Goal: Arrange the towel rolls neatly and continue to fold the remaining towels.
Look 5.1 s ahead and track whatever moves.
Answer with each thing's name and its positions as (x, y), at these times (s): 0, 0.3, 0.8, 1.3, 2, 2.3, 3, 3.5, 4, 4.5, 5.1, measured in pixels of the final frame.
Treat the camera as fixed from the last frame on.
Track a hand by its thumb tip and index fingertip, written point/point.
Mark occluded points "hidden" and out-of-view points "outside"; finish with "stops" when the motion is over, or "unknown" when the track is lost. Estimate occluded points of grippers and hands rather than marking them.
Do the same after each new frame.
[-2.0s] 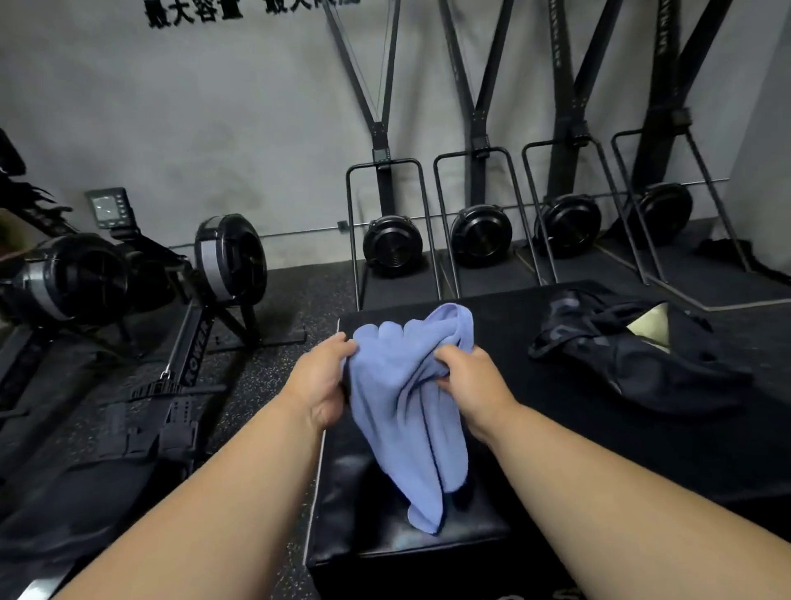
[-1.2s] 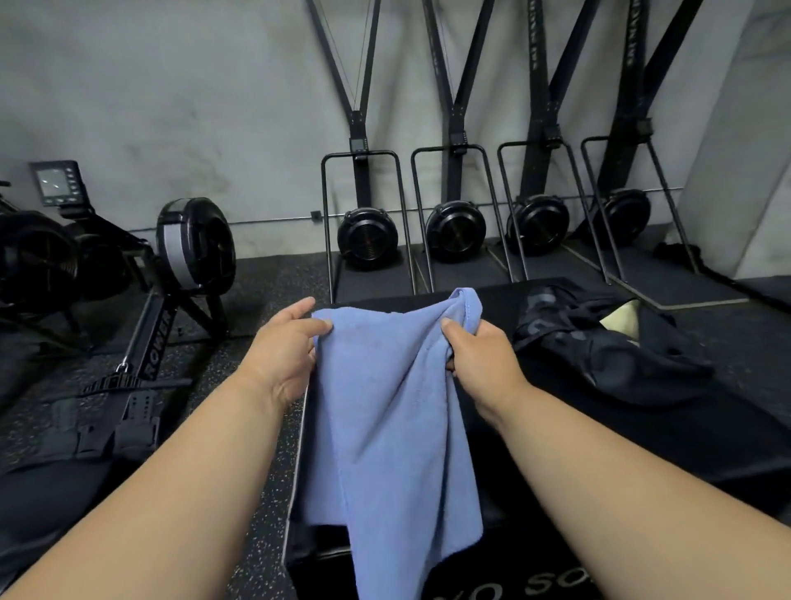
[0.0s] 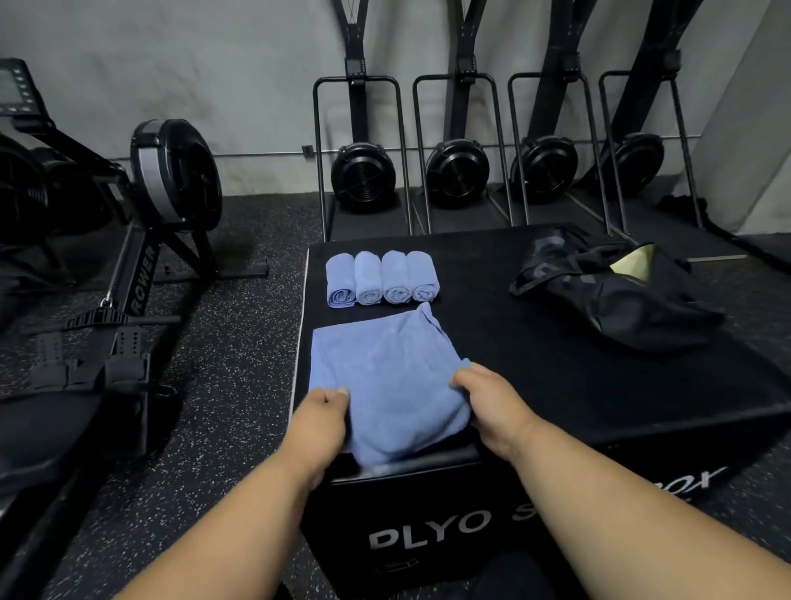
light blue towel: (392, 384) (371, 378) (365, 376) (368, 378) (372, 377) (369, 382) (366, 380) (370, 380) (374, 371) (372, 369) (387, 406)
left hand: (350, 389)/(348, 421) (307, 327)/(323, 339) (296, 338)/(314, 346) (308, 396)/(313, 381) (326, 409)/(320, 425) (331, 391)/(323, 408) (298, 357)/(302, 351) (326, 458)/(316, 446) (318, 419)/(317, 423) (311, 327)/(312, 333) (321, 370)/(331, 375)
right hand: (452, 388)/(452, 387) (435, 350)/(430, 339) (421, 326)/(411, 317) (436, 365)/(448, 358) (428, 405)/(422, 395) (433, 357)/(442, 378) (440, 351)/(439, 346) (421, 431)/(423, 412) (410, 424)/(425, 416) (456, 332)/(447, 327) (481, 395)/(474, 394)

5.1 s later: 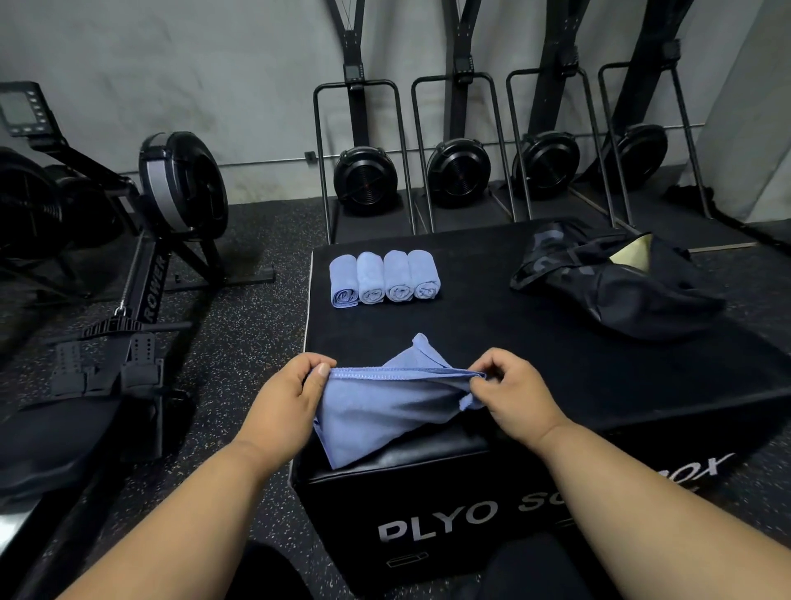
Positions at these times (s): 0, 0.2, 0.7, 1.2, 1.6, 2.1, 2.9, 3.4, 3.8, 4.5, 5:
light blue towel: (389, 398) (390, 402) (391, 408) (393, 407) (390, 403) (390, 322) (389, 373) (390, 378) (392, 378) (390, 381) (398, 385)
left hand: (325, 365)/(335, 370) (333, 374)/(330, 371) (323, 399)/(333, 383) (330, 400)/(336, 398) (329, 397)/(331, 396) (325, 262)/(323, 265) (306, 450)/(319, 442) (330, 445)/(327, 449) (326, 448)/(328, 449) (322, 440)/(313, 453) (334, 438)/(324, 456)
right hand: (480, 386)/(474, 384) (478, 388)/(475, 381) (479, 408)/(469, 403) (464, 424)/(480, 427) (468, 411)/(489, 412) (468, 268)/(480, 273) (458, 425)/(458, 412) (484, 391)/(479, 392) (495, 431)/(477, 427) (478, 416)/(485, 422) (491, 417)/(501, 413)

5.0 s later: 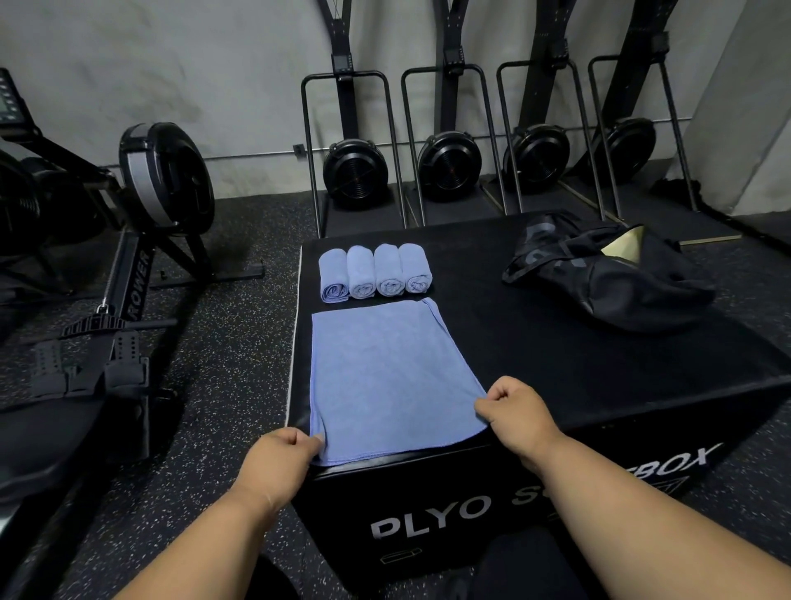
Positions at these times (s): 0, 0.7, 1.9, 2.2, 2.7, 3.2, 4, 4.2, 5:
light blue towel: (389, 381) (401, 386) (428, 371) (414, 350) (430, 308) (411, 364) (415, 400) stops
left hand: (324, 437)/(313, 455) (329, 467)/(340, 462) (321, 402)/(329, 372) (320, 359)/(322, 361) (317, 263)/(323, 266) (319, 422)/(328, 415) (327, 347)/(325, 343) (334, 339)/(332, 340) (323, 315)/(324, 321)
right hand: (484, 412)/(494, 408) (509, 398)/(496, 388) (482, 430)/(487, 428) (503, 373)/(506, 370) (519, 272)/(516, 273) (525, 397)/(518, 390) (523, 415)/(507, 416) (515, 411)/(506, 415) (514, 418)/(508, 416)

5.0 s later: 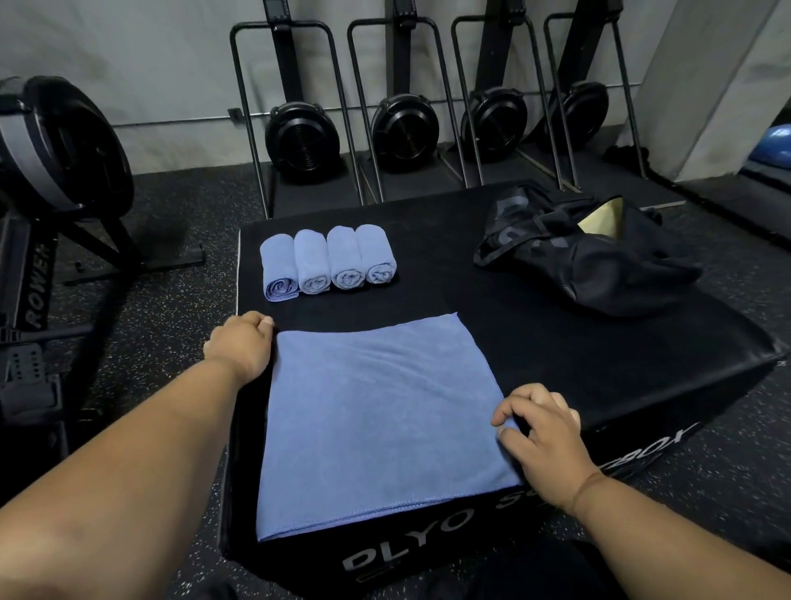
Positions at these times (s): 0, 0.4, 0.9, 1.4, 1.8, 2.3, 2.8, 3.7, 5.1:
light blue towel: (381, 423) (388, 423) (390, 428) (382, 414) (375, 380) (378, 384) (382, 390) (380, 384) (363, 373)
left hand: (267, 320)/(270, 326) (250, 438)/(281, 401) (281, 567)/(295, 510) (244, 455)/(242, 464) (272, 340)/(273, 359) (271, 377)/(255, 391) (274, 360)/(262, 362) (325, 412)/(319, 394) (320, 358)/(328, 353)
right hand: (502, 432)/(496, 433) (501, 464)/(495, 434) (521, 483)/(511, 456) (513, 415)/(520, 424) (467, 337)/(470, 353) (473, 342)/(479, 337) (477, 414)/(500, 424) (460, 369)/(457, 370) (389, 340)/(388, 337)

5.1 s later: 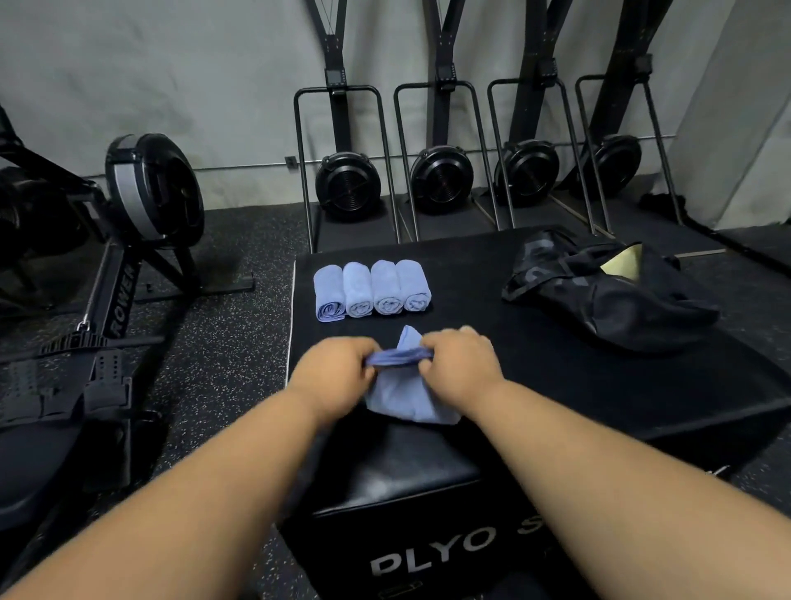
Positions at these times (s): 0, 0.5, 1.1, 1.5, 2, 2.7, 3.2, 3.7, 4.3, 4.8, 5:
light blue towel: (403, 381) (377, 335) (376, 417) (371, 418) (370, 416) (362, 410) (364, 409) (359, 428) stops
left hand: (368, 365)/(375, 363) (333, 370)/(348, 352) (348, 492)/(346, 511) (341, 478)/(333, 477) (351, 504)/(355, 484) (349, 483)/(349, 464) (351, 478)/(350, 448) (341, 469)/(339, 460) (341, 455)/(334, 463) (345, 441)/(327, 465) (348, 459)/(340, 429)
right hand: (426, 355)/(424, 353) (429, 353)/(418, 346) (410, 486)/(430, 488) (405, 454)/(431, 481) (388, 503)/(392, 488) (383, 442)/(394, 450) (378, 444)/(381, 442) (376, 460)/(395, 468) (379, 435)/(397, 456) (380, 441)/(389, 433) (376, 424)/(410, 445)

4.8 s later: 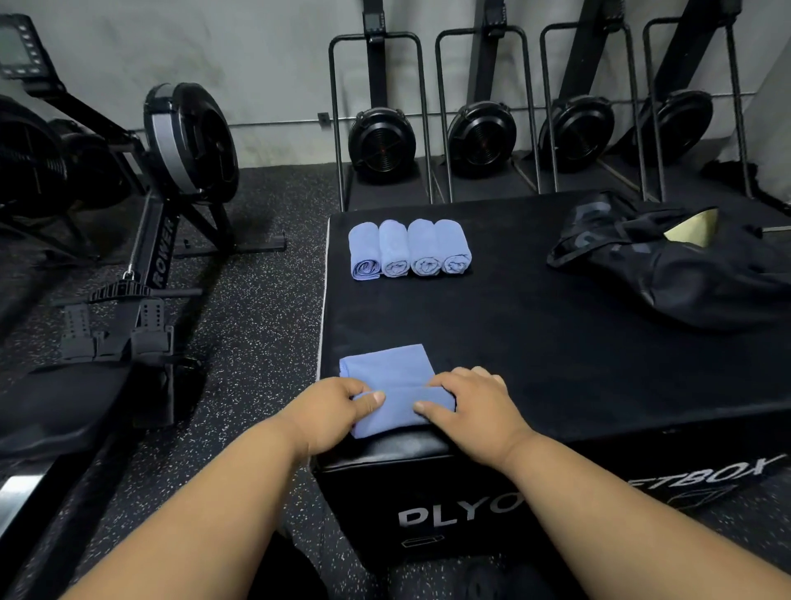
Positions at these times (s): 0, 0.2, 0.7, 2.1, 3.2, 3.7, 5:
light blue towel: (393, 391) (397, 387) (393, 382) (460, 299) (472, 240) (468, 239) (464, 231)
left hand: (381, 397)/(362, 418) (384, 415)/(376, 385) (376, 380)/(363, 381) (391, 318)/(386, 311) (397, 328)/(392, 318) (401, 275)/(367, 247) (313, 350)/(267, 330)
right hand: (416, 399)/(425, 393) (413, 383)/(446, 406) (402, 387)/(415, 379) (462, 303)/(488, 316) (469, 242)/(476, 249) (451, 268)/(478, 232) (356, 348)/(382, 300)

